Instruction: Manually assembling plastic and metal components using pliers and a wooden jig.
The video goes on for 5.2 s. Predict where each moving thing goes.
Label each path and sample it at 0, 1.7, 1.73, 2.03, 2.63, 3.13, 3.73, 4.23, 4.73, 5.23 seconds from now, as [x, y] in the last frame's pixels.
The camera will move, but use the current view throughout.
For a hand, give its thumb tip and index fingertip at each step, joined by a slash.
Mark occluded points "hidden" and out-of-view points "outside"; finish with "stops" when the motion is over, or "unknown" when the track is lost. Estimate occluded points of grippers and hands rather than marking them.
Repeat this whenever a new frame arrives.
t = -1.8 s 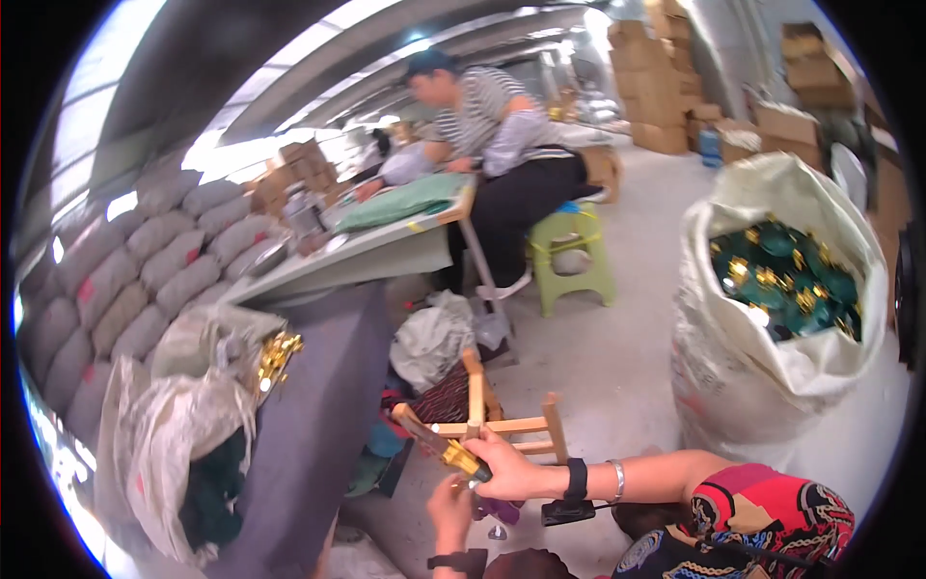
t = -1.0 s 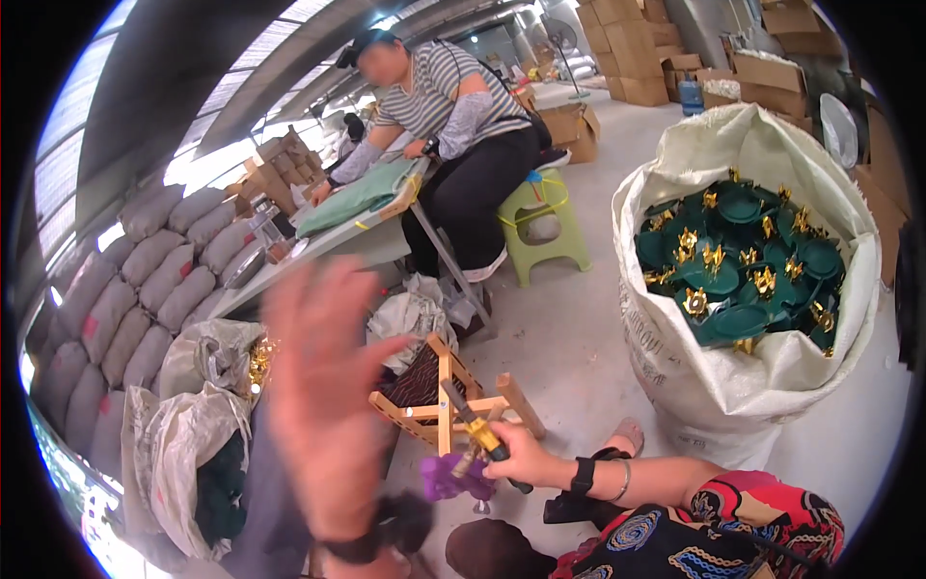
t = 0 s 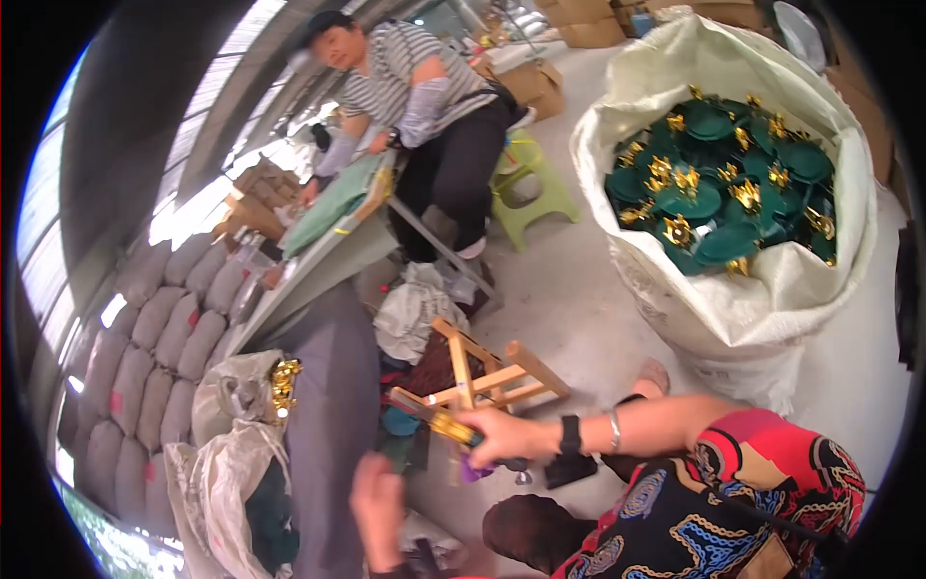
yellow-handled pliers: [441, 423] [458, 397] [453, 396] [430, 416] [420, 448] [416, 408] [491, 386] [497, 423] [486, 446] [493, 441]
short wooden stick: hidden [454, 431] [450, 427] [430, 427] [431, 429] [453, 427] hidden hidden [491, 479] [499, 475]
green disc with gold clip: hidden [430, 471] [437, 461] [464, 445] [470, 447] [469, 444] [436, 406] hidden hidden hidden
left hand: [393, 487]/[385, 468] [436, 499]/[425, 483] [445, 486]/[434, 470] [476, 463]/[470, 445] [467, 445]/[459, 441] [468, 447]/[459, 441] [431, 413]/[421, 389] [475, 345]/[433, 300] outside outside
right hand: [474, 462]/[447, 439] [476, 434]/[462, 407] [470, 435]/[455, 406] [452, 442]/[428, 417] [449, 448]/[413, 436] [452, 425]/[414, 410] [494, 427]/[481, 393] [505, 449]/[489, 418] [509, 476]/[489, 453] [516, 474]/[499, 451]

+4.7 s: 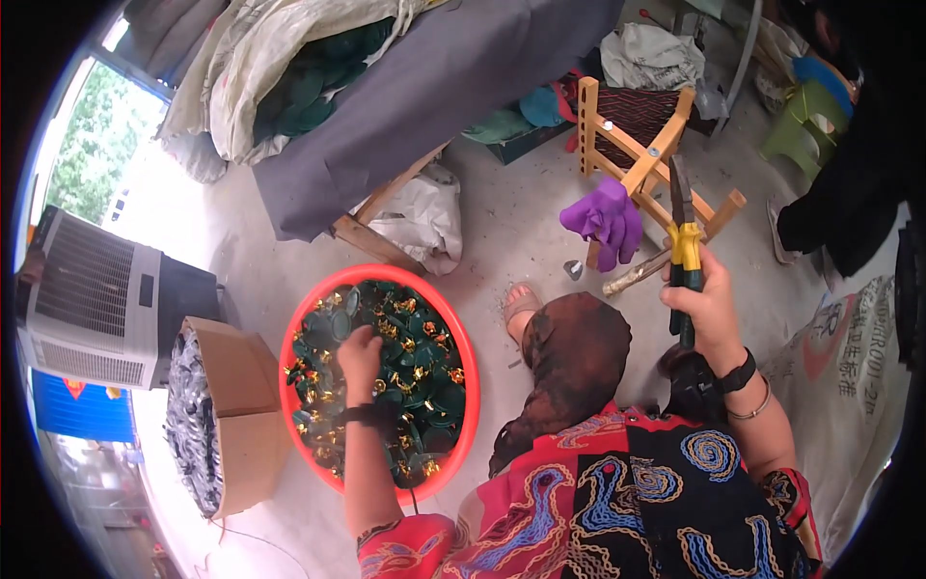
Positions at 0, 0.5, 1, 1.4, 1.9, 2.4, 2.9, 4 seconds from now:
yellow-handled pliers: [684, 243] [691, 247] [735, 213] [676, 166] [624, 166] [673, 148] [701, 143] [699, 234]
short wooden stick: [644, 269] [648, 274] [685, 222] [653, 160] [642, 155] [629, 171] [681, 160] [656, 254]
green disc with gold clip: hidden hidden [498, 228] [615, 203] [621, 209] [624, 207] [620, 193] hidden
left hand: [379, 335]/[371, 323] [419, 325]/[411, 316] [482, 234]/[488, 236] [602, 199]/[604, 213] [624, 199]/[622, 183] [626, 197]/[620, 188] [616, 192]/[614, 173] [373, 293]/[367, 283]
right hand: [668, 293]/[671, 247] [669, 298]/[674, 258] [703, 261]/[714, 212] [666, 208]/[667, 149] [645, 205]/[631, 152] [714, 186]/[696, 130] [681, 199]/[690, 151] [683, 287]/[688, 242]

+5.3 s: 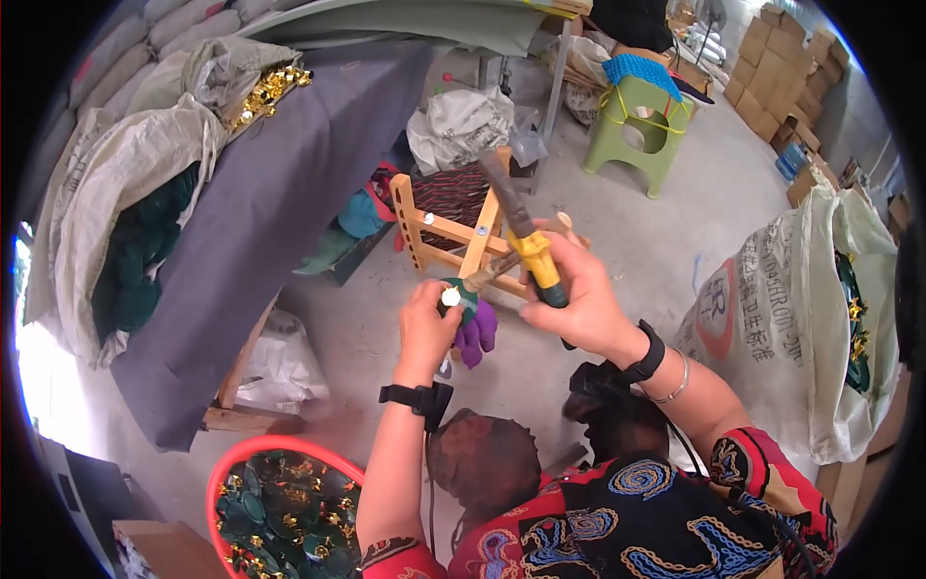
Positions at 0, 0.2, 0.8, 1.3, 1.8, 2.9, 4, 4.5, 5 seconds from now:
yellow-handled pliers: [530, 242] [468, 262] [562, 133] [447, 288] [561, 292] [547, 335] [449, 279] [602, 106] [425, 287]
short wooden stick: [503, 263] [480, 252] [466, 265] [463, 262] hidden [514, 380] [462, 251] [458, 254] [445, 255]
green disc with gold clip: [457, 300] [462, 296] [470, 299] [546, 270] [701, 210] hidden hidden hidden hidden
green disc with gold clip: hidden hidden hidden hidden hidden hidden [452, 302] [468, 296] [595, 275]
left hand: [456, 307]/[447, 289] [464, 305]/[452, 288] [469, 296]/[461, 277] [464, 300]/[459, 283] [709, 204]/[701, 174] [369, 512]/[355, 503] [439, 296]/[431, 292] [467, 289]/[460, 288] [460, 305]/[456, 293]
right hand: [525, 309]/[516, 245] [496, 306]/[471, 252] [557, 223]/[536, 135] [489, 312]/[456, 268] [546, 337]/[554, 290] [552, 392]/[534, 346] [482, 305]/[456, 259] [564, 208]/[556, 125] [474, 312]/[437, 271]

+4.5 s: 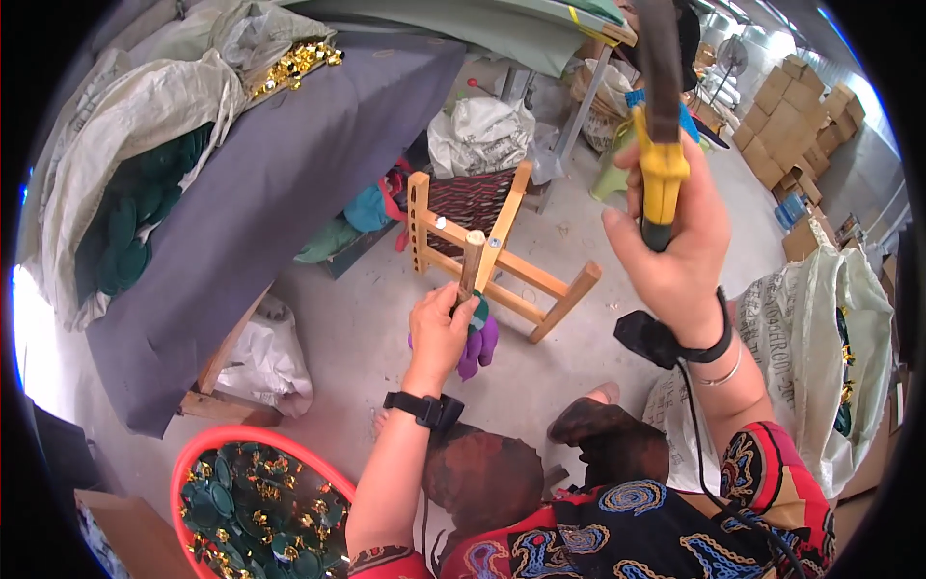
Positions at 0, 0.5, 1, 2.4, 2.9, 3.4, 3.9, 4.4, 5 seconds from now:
yellow-handled pliers: [663, 145] [440, 295] [563, 328] [564, 333] [555, 328] [547, 324] [563, 341] [551, 334] [550, 343]
short wooden stick: [470, 265] [459, 264] hidden hidden hidden hidden hidden hidden [520, 378]
green disc with gold clip: [475, 310] [619, 306] [836, 293] hidden hidden hidden hidden hidden hidden
left hand: [475, 302]/[467, 300] [464, 318]/[462, 305] [830, 299]/[845, 243] [839, 413]/[849, 373] [892, 342]/[890, 316] [865, 370]/[889, 332] [792, 452]/[811, 449] [412, 386]/[396, 338] [327, 529]/[307, 523]
right hand: [605, 237]/[617, 154] [488, 328]/[455, 281] [544, 360]/[559, 316] [569, 374]/[577, 322] [553, 353]/[555, 316] [551, 363]/[557, 322] [567, 340]/[585, 299] [554, 371]/[554, 324] [549, 391]/[537, 348]

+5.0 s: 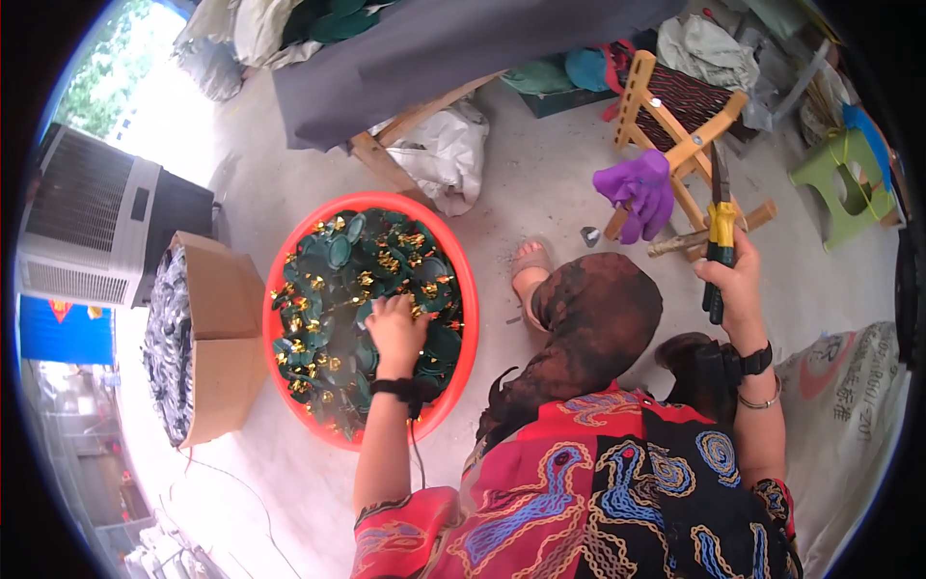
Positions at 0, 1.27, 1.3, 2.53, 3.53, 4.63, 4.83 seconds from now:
yellow-handled pliers: [721, 224] [672, 134] [672, 132] [784, 175] [730, 204] [731, 132] [679, 131]
short wooden stick: [683, 242] [696, 133] [696, 132] [760, 176] [696, 217] [708, 130] [696, 131]
green disc with gold clip: hidden [648, 181] [649, 181] [664, 120] hidden hidden hidden
left hand: [423, 317]/[408, 303] [655, 184]/[655, 160] [655, 183]/[656, 160] [663, 122]/[663, 102] [407, 244]/[401, 231] [659, 177]/[664, 135] [658, 178]/[663, 147]
right hand: [702, 266]/[707, 226] [691, 170]/[684, 122] [690, 169]/[682, 121] [745, 199]/[770, 167] [697, 233]/[708, 203] [717, 178]/[727, 121] [687, 176]/[689, 125]

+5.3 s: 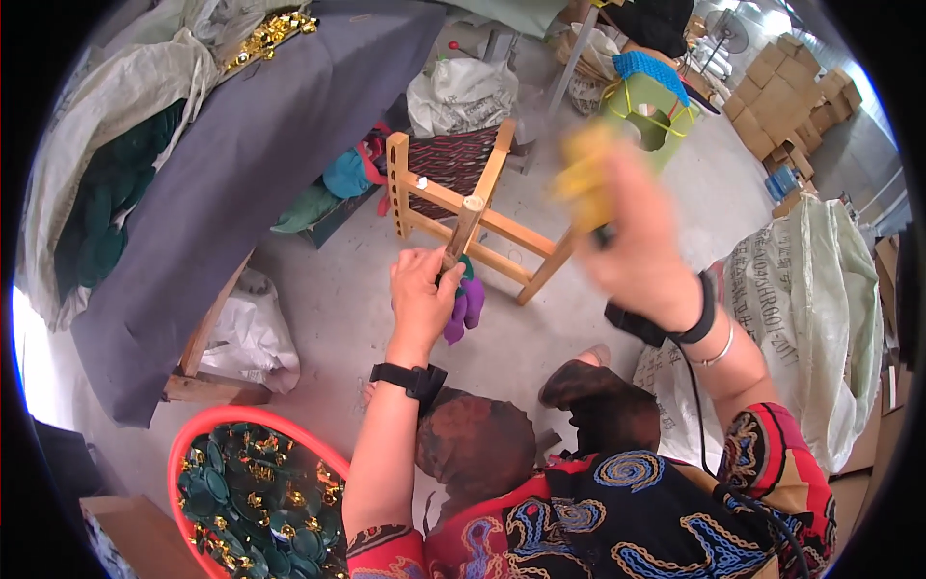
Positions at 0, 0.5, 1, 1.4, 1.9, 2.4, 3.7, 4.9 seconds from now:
yellow-handled pliers: [584, 171] [481, 220] [538, 249] [576, 270] [535, 311] [561, 268] [505, 215] [543, 265]
short wooden stick: [462, 233] [510, 207] [527, 262] [539, 301] [496, 344] [515, 297] [442, 244] hidden
green disc with gold clip: [460, 271] [446, 266] [884, 277] hidden hidden hidden hidden hidden
green disc with gold clip: hidden hidden hidden hidden hidden [334, 316] [452, 273] hidden
left hand: [458, 270]/[452, 258] [441, 273]/[439, 252] [883, 268]/[869, 191] [267, 389]/[241, 363] [339, 488]/[335, 486] [335, 347]/[332, 324] [452, 272]/[445, 267] [594, 183]/[587, 116]
right hand: [569, 232]/[558, 169] [499, 273]/[496, 217] [497, 326]/[502, 282] [557, 328]/[558, 276] [534, 368]/[526, 318] [541, 326]/[543, 276] [554, 258]/[523, 201] [531, 291]/[539, 249]

